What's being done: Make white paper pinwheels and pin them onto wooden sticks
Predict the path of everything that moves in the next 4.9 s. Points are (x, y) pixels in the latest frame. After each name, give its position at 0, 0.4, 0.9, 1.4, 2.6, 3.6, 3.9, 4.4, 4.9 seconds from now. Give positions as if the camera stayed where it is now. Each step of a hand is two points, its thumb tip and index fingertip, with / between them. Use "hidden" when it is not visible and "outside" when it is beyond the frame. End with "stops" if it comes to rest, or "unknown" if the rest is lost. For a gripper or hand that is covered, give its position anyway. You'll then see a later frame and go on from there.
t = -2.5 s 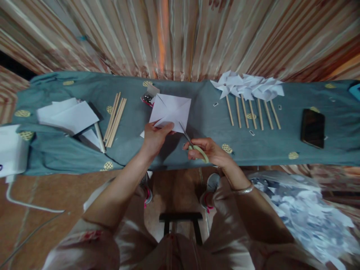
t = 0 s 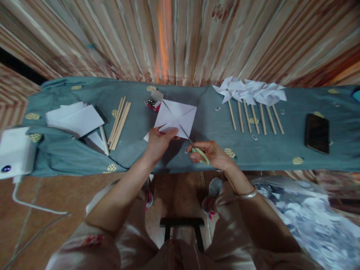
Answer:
white paper square with diagonal cuts: (176, 119) (177, 120) (177, 121) (176, 120) (186, 136) stops
scissors with pale green handles: (195, 148) (195, 148) (195, 147) (194, 149) (212, 129) (207, 132) (207, 132) (207, 130) (214, 132)
green and white glue stick: hidden hidden hidden hidden (156, 129) (156, 129) (156, 129) (160, 121) (192, 136)
white glue stick cap: (146, 138) (146, 138) (146, 138) (146, 138) (146, 138) (146, 138) (146, 138) (149, 132) (177, 148)
left hand: (181, 129)/(177, 128) (182, 130)/(178, 128) (182, 130)/(178, 128) (182, 130)/(177, 127) (183, 146)/(182, 130) (142, 122)/(143, 116) (148, 123)/(147, 120) (160, 130)/(159, 129) (186, 138)/(187, 146)
right hand: (188, 159)/(189, 155) (187, 159)/(189, 155) (188, 157)/(190, 155) (187, 159)/(189, 155) (215, 139)/(218, 128) (212, 137)/(211, 133) (212, 137)/(211, 134) (207, 133)/(205, 129) (185, 141)/(180, 138)

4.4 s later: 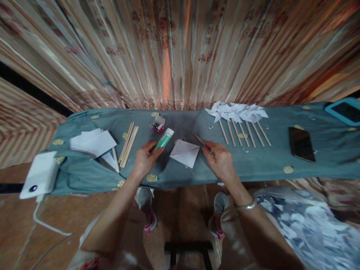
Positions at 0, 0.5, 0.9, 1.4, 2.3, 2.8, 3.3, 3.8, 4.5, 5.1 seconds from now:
green and white glue stick: (164, 140) (190, 152) (207, 139) (197, 141) (192, 140) (191, 141) (189, 142) (189, 146) (194, 144) (191, 142)
white glue stick cap: (155, 150) (179, 163) (168, 159) (158, 155) stops
left hand: (164, 148)/(163, 147) (185, 154)/(187, 161) (171, 153)/(171, 149) (185, 167)/(188, 158) (190, 173)/(191, 159) stops
right hand: (204, 149)/(202, 145) (185, 156)/(181, 154) (205, 138)/(201, 144) (187, 149)/(191, 147) (185, 149)/(189, 148) (185, 150)/(189, 148) (184, 151)/(187, 150) (184, 154)/(186, 150) (188, 152)/(192, 150) (186, 150)/(188, 148)

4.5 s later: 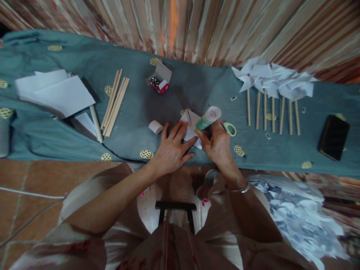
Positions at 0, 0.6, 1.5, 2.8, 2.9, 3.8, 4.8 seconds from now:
green and white glue stick: (207, 119) (203, 115) (205, 119) (203, 120) (205, 120) (235, 114) (210, 122)
white glue stick cap: (155, 127) (155, 127) (155, 127) (155, 127) (155, 127) (156, 128) (184, 128)
left hand: (193, 154)/(196, 138) (194, 155)/(197, 138) (193, 155)/(197, 138) (194, 154)/(197, 139) (194, 154)/(197, 139) (153, 131)/(164, 117) (183, 133)/(182, 121)
right hand: (197, 129)/(201, 127) (194, 125)/(197, 123) (194, 129)/(199, 127) (192, 130)/(198, 128) (193, 130)/(199, 128) (226, 114)/(221, 116) (211, 123)/(207, 121)

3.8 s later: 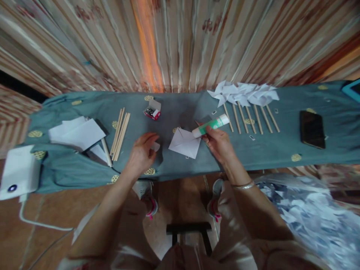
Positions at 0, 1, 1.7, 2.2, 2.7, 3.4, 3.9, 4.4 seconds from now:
white paper square with diagonal cuts: (185, 143) (185, 143) (185, 143) (185, 143) (185, 142) (185, 142) (189, 150) (188, 151)
green and white glue stick: (211, 126) (193, 135) (190, 138) (162, 134) (155, 137) stops
white glue stick cap: (155, 147) (175, 143) (175, 144) (152, 143) (144, 143) stops
left hand: (152, 150)/(161, 137) (177, 147)/(175, 138) (177, 149)/(176, 139) (162, 141)/(159, 137) (176, 154)/(178, 146) (184, 154)/(186, 152) (188, 164)/(191, 162) (188, 167)/(191, 165)
right hand: (206, 127)/(204, 129) (194, 136)/(193, 135) (184, 141)/(184, 141) (193, 141)/(190, 139) (199, 150)/(190, 146) (199, 152)/(190, 147) (192, 162)/(190, 161) (191, 161)/(190, 163)

